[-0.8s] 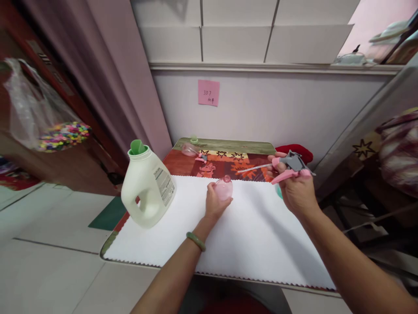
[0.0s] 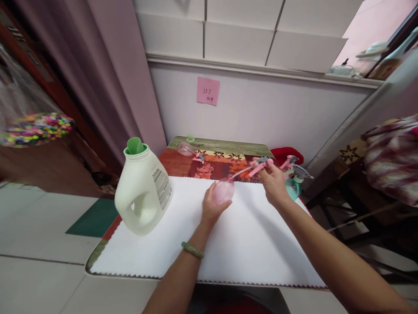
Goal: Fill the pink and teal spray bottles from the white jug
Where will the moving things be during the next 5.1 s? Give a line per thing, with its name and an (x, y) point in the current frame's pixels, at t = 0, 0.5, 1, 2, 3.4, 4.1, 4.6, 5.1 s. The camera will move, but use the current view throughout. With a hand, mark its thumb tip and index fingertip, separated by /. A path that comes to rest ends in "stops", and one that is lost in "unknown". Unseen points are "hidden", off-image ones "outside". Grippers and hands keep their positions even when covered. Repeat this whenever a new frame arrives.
translucent pink bottle: (223, 192) (223, 195) (224, 196) (219, 200) (224, 198) (225, 199) (220, 198) (224, 197)
pink and grey spray head with tube: (261, 164) (255, 160) (247, 169) stops
left hand: (230, 201)/(215, 183) (214, 194)/(221, 185) (206, 188)/(227, 188) (203, 188)/(231, 199) (216, 194)/(225, 189) (210, 194)/(231, 192) (201, 189)/(232, 197) (220, 199)/(222, 191)
right hand: (254, 163)/(253, 163) (246, 161)/(244, 167) (235, 172)/(232, 173) (232, 179)/(227, 178) (234, 171)/(231, 171) (239, 163)/(236, 173) (231, 168)/(231, 177) (234, 168)/(232, 177)

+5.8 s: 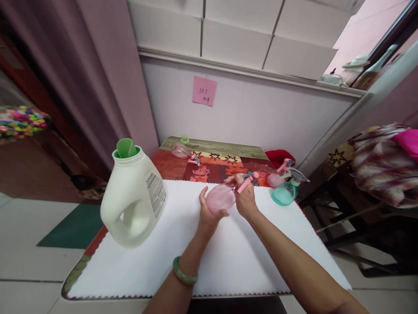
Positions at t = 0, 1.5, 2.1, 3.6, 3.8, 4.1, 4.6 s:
translucent pink bottle: (221, 199) (222, 200) (221, 201) hidden (256, 175) stops
pink and grey spray head with tube: (248, 178) (246, 175) (246, 178) hidden (266, 161) stops
left hand: (223, 207)/(210, 188) (221, 204)/(216, 193) (208, 193)/(226, 197) (227, 205)/(222, 202) stops
right hand: (235, 173)/(232, 180) (233, 171)/(225, 181) (231, 173)/(222, 182) unknown

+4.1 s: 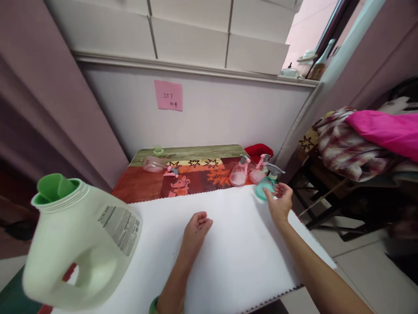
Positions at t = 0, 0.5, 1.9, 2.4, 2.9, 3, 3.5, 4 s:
translucent pink bottle: (153, 165) (153, 165) (153, 165) (157, 173) (189, 217) (196, 230) (214, 255) (239, 253)
pink and grey spray head with tube: (172, 171) (172, 171) (170, 173) (177, 172) (221, 190) (224, 186) (239, 195) (255, 202)
left hand: (212, 219)/(208, 216) (210, 219)/(207, 216) (196, 218)/(198, 219) (197, 219)/(199, 220) (178, 220)/(175, 208) (188, 231)/(184, 220) (222, 259)/(185, 248) (233, 262)/(247, 265)
right hand: (266, 189)/(280, 185) (259, 189)/(274, 182) (171, 182)/(169, 174) (176, 170)/(176, 173) (210, 179)/(207, 177) (215, 166)/(211, 169) (235, 203)/(227, 205) (247, 193)/(245, 207)

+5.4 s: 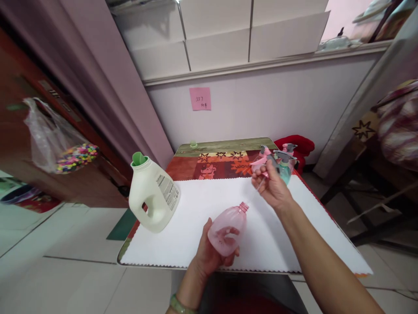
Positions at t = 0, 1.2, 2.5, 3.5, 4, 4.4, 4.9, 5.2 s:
white jug with green spout: (153, 194) (153, 194) hidden (172, 214) (166, 219) (164, 213) (157, 196) (154, 194)
translucent pink bottle: (227, 230) (220, 181) stops
pink and grey spray head with tube: (265, 161) (258, 192) stops
left hand: (210, 217)/(235, 233) (229, 190)/(211, 176) unknown
right hand: (268, 159)/(263, 171) (265, 195)/(263, 188) (225, 203)/(222, 192) (193, 193)/(188, 184) (196, 189)/(192, 181) (202, 173)/(197, 178) (208, 166)/(201, 170) (208, 165)/(200, 170)

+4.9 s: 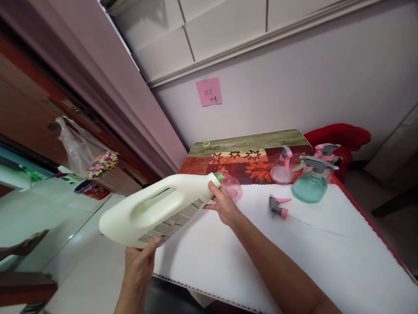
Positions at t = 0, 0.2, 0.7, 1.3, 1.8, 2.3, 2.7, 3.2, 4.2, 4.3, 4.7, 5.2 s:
white jug with green spout: (161, 209) (158, 207) (159, 201) (160, 197) (158, 196) (158, 194) (157, 193) (157, 193) (153, 195) (152, 195) (149, 196) (149, 197)
left hand: (161, 233)/(151, 219) (158, 229)/(148, 214) (157, 222)/(145, 210) (157, 219)/(145, 207) (155, 217)/(143, 206) (156, 217)/(141, 209) stops

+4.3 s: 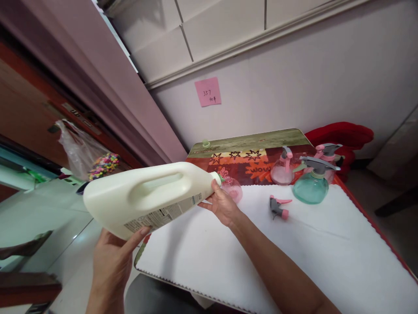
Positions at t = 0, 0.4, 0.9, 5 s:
left hand: (147, 223)/(132, 214) (146, 225)/(128, 213) (146, 225)/(129, 214) (143, 224)/(124, 208)

